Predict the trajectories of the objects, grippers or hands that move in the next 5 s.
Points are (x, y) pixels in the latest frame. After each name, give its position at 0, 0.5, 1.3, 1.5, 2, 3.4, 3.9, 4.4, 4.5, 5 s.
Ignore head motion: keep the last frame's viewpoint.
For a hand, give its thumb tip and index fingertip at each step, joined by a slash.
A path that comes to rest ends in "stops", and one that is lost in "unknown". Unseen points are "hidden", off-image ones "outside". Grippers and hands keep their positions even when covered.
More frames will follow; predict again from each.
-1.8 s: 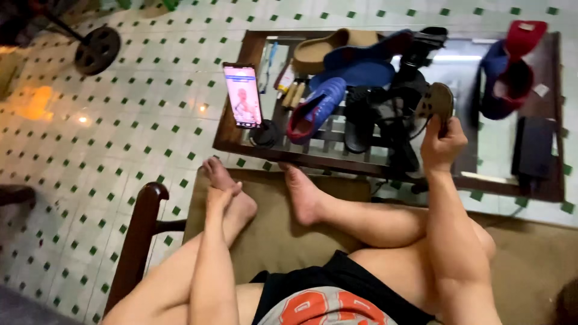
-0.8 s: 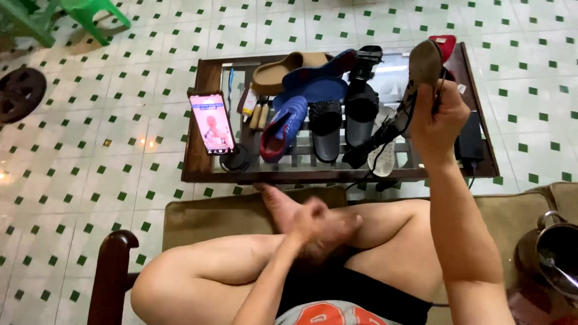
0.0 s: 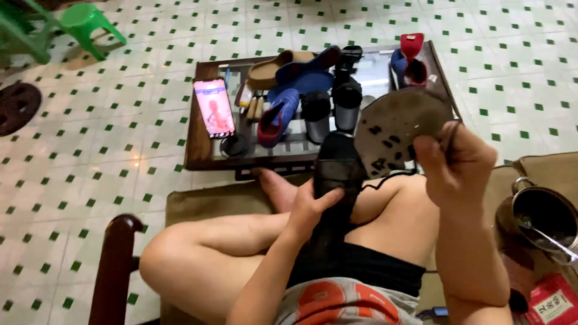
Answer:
gray perforated insole: (397, 133) (317, 320) (255, 314) (245, 295) (234, 300) (277, 242) (282, 238) (285, 234) (285, 235) (296, 270)
black strappy sandal: (334, 190) (273, 317) outside (258, 305) stops
metal tweezers: (450, 140) (361, 232) outside (250, 316) (264, 295) (295, 229) (300, 228) (304, 226) (305, 228) (316, 258)
black shoelace: (379, 183) (344, 222) (295, 275) (292, 257) (284, 248) hidden hidden (215, 277) (207, 297) outside
left hand: (339, 191)/(335, 183) (277, 317)/(257, 285) outside/(237, 321) (248, 314)/(252, 309) (230, 314)/(244, 312) unknown
right hand: (425, 137)/(438, 162) outside outside (253, 324)/outside (261, 300)/(253, 296) (285, 236)/(287, 240) (288, 232)/(292, 239) (293, 231)/(296, 238) (293, 236)/(298, 241) (312, 273)/(305, 260)

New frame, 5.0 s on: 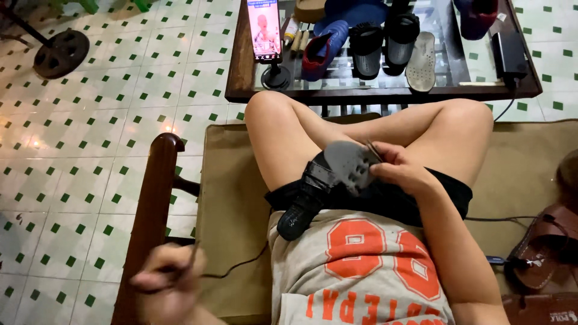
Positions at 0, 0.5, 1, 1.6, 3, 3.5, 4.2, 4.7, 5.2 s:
gray perforated insole: (350, 165) (366, 165) (361, 185) (337, 205) (341, 163) (338, 166) (335, 165) (335, 165) (331, 169)
metal tweezers: (375, 153) (392, 155) (383, 168) (361, 186) (364, 144) (361, 152) (376, 161) (355, 189) (349, 191)
black shoelace: (230, 269) (295, 221) (315, 176) hidden (317, 170) (315, 167) (315, 166) hidden hidden
left hand: (148, 267)/(188, 266) (287, 216)/(293, 243) (312, 196)/(322, 188) (327, 182)/(340, 184) (316, 168)/(319, 168) (323, 170)/(326, 176) (330, 174)/(333, 178) (330, 180)/(330, 185) (333, 187)/(328, 185)
right hand: (369, 167)/(361, 157) (378, 168)/(378, 162) (374, 189)/(366, 189) (348, 207)/(353, 207) (343, 154)/(345, 155) (340, 161)/(342, 162) (352, 160)/(360, 149) (339, 182)/(338, 179) (341, 184)/(336, 184)

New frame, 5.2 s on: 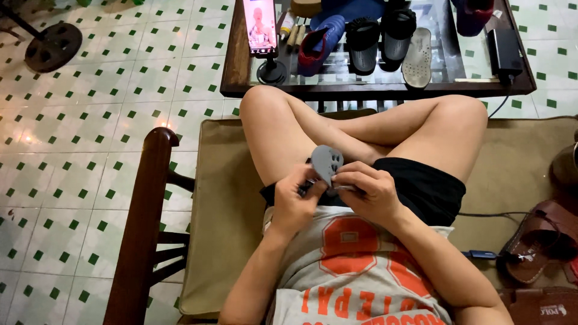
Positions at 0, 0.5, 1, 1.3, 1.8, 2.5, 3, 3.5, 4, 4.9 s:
gray perforated insole: (327, 164) (330, 164) (314, 174) (301, 182) (303, 189) (298, 185) (296, 185) (299, 187) stops
metal tweezers: (345, 187) (344, 190) (337, 191) (326, 185) (307, 198) (319, 202) (314, 202) (320, 205) stops
left hand: (329, 182)/(324, 180) (327, 185)/(322, 200) (315, 187)/(311, 194) (309, 198)/(305, 205) (320, 211)/(317, 210) (307, 200)/(311, 202) (316, 202)/(318, 202) (313, 204)/(316, 210) (320, 203)/(318, 210) (324, 201)/(322, 207)
right hand: (337, 180)/(332, 180) (340, 185)/(334, 179) (333, 191)/(327, 183) (321, 192)/(318, 190) (313, 204)/(312, 198) (330, 209)/(325, 199) (333, 218)/(322, 201) (338, 217)/(327, 206) (335, 214)/(328, 202) (336, 209)/(331, 202)

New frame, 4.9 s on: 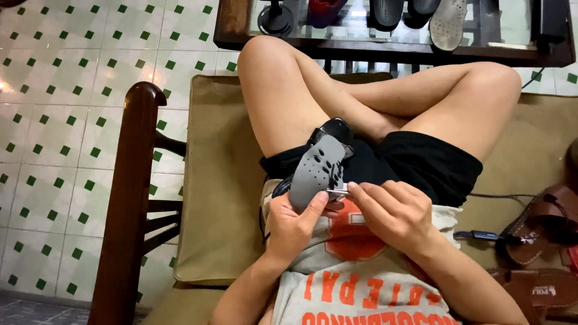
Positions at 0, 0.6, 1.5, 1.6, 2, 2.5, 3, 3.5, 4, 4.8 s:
metal tweezers: (338, 191) (341, 193) (341, 192) (341, 191) (344, 192) (346, 194) (348, 193) (348, 191) (354, 191) (346, 194)
black shoelace: (335, 173) (336, 174) (337, 173) (337, 174) (337, 173) (340, 172) (342, 171) (344, 172) (347, 170) (343, 176)
right hand: (353, 200)/(349, 192) (357, 203)/(350, 197) (360, 204)/(351, 191) (358, 202)/(349, 196) (360, 204)/(355, 193) (361, 195)/(359, 189) (362, 195)/(360, 187) (360, 196)/(360, 186) (362, 198)/(363, 193) (368, 202)/(359, 191)

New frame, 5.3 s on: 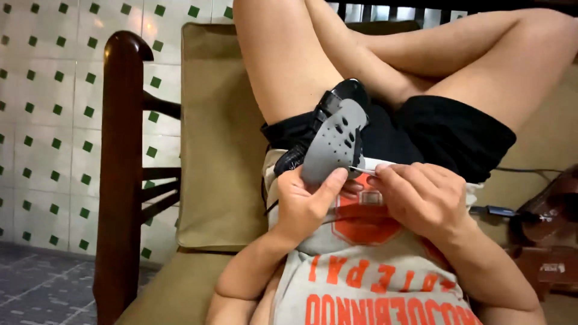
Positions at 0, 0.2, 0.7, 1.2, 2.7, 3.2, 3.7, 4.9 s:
left hand: (356, 174)/(355, 173) (354, 174)/(355, 178) (350, 170)/(353, 177) (353, 174)/(352, 177) (340, 179)/(359, 181) (341, 180)/(358, 180) (341, 182)/(354, 186) (340, 184)/(349, 186)

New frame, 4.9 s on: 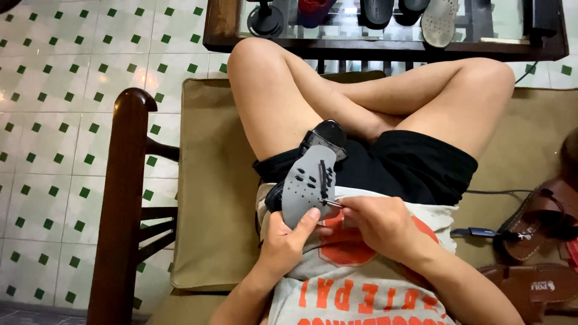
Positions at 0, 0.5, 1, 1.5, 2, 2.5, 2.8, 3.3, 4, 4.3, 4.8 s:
black shoelace: (323, 179) (324, 179) (323, 178) (322, 176) (324, 175) (326, 177) (316, 176) stops
left hand: (317, 210)/(327, 212) (319, 210)/(332, 215) (317, 208)/(326, 214) (317, 209)/(325, 208) (317, 207)/(302, 230) (317, 208)/(325, 223) (317, 208)/(320, 225) (315, 206)/(317, 223) (314, 204)/(318, 230) (312, 202)/(328, 197) (316, 201)/(331, 208)
right hand: (347, 210)/(342, 202) (346, 212)/(342, 201) (345, 210)/(345, 202) (346, 209)/(343, 202) (346, 209)/(346, 204) (347, 208)/(352, 218) (345, 208)/(347, 202) (344, 208)/(351, 202) (358, 202)/(357, 196) (368, 200)/(359, 196) (356, 205)/(354, 198)

